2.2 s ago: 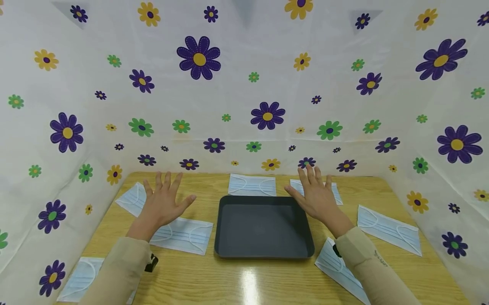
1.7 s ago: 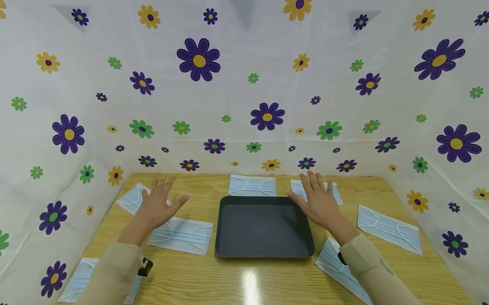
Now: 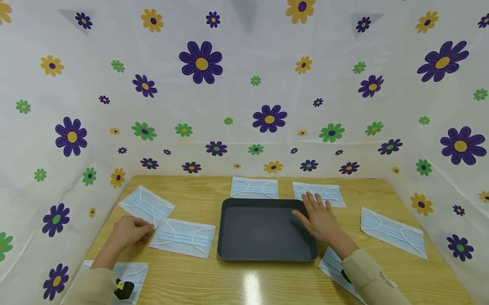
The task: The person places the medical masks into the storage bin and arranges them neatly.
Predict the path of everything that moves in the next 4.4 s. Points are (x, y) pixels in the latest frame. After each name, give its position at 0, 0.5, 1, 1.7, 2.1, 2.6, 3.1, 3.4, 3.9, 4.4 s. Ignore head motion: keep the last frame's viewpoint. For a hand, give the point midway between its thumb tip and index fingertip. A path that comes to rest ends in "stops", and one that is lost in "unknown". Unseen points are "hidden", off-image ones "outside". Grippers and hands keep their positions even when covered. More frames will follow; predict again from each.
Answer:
light blue medical mask: (183, 237) (183, 237) (183, 237) (180, 238) (183, 238) (185, 235) (182, 225) (185, 218) (203, 214) (226, 215)
left hand: (156, 226) (159, 231) (161, 233) (164, 222) (168, 226) (169, 219) (165, 212) (166, 207) (183, 204) (206, 203)

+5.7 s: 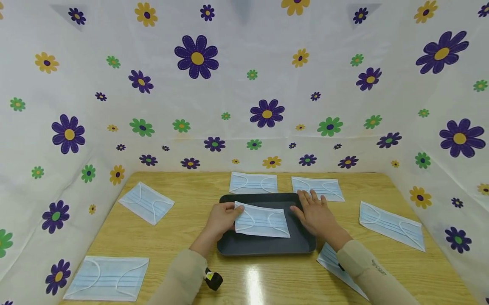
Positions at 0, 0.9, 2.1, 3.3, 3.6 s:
left hand: (244, 206) (224, 203) (147, 187) (127, 192) (128, 193)

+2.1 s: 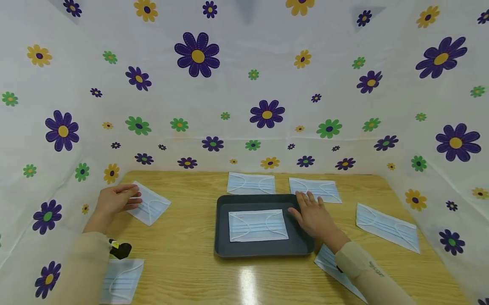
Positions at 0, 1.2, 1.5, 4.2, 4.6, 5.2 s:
light blue medical mask: (145, 203) (144, 202) (146, 202) hidden (165, 201) (186, 204)
left hand: (143, 186) (121, 191) (123, 193) unknown

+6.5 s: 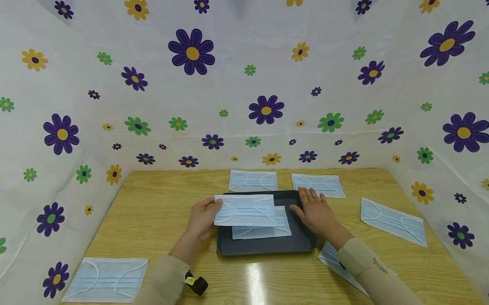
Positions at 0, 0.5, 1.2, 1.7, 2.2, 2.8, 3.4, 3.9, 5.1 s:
light blue medical mask: (245, 210) (255, 214) (261, 217) (261, 219) stops
left hand: (224, 198) (236, 200) (242, 203) (241, 204) (239, 204) (234, 205) (196, 207) (155, 219) (95, 243)

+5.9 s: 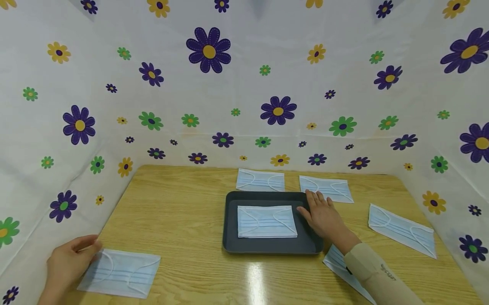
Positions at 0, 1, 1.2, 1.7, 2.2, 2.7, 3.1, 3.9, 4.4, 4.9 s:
light blue medical mask: (121, 273) (127, 276) (128, 273) (129, 270) (134, 262) (140, 259) (149, 247) (167, 225) (193, 215) (221, 212)
left hand: (104, 237) (115, 239) (115, 237) (118, 238) (117, 236) (130, 238) (135, 230) (149, 215) (175, 202) (202, 197)

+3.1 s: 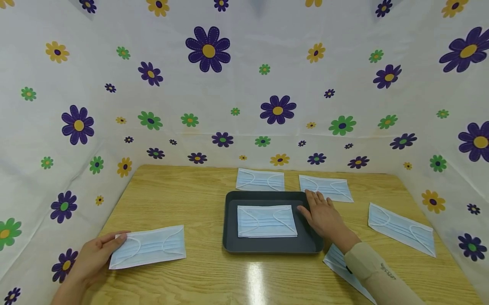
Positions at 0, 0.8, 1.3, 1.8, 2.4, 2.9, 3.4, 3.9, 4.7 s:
light blue medical mask: (149, 247) (167, 225) (193, 214) (220, 211) (245, 212) (258, 214) (267, 216) (269, 218) (267, 220)
left hand: (134, 231) (149, 215) (175, 202) (202, 197) (227, 196) (240, 197) (250, 197) (251, 199) (241, 199)

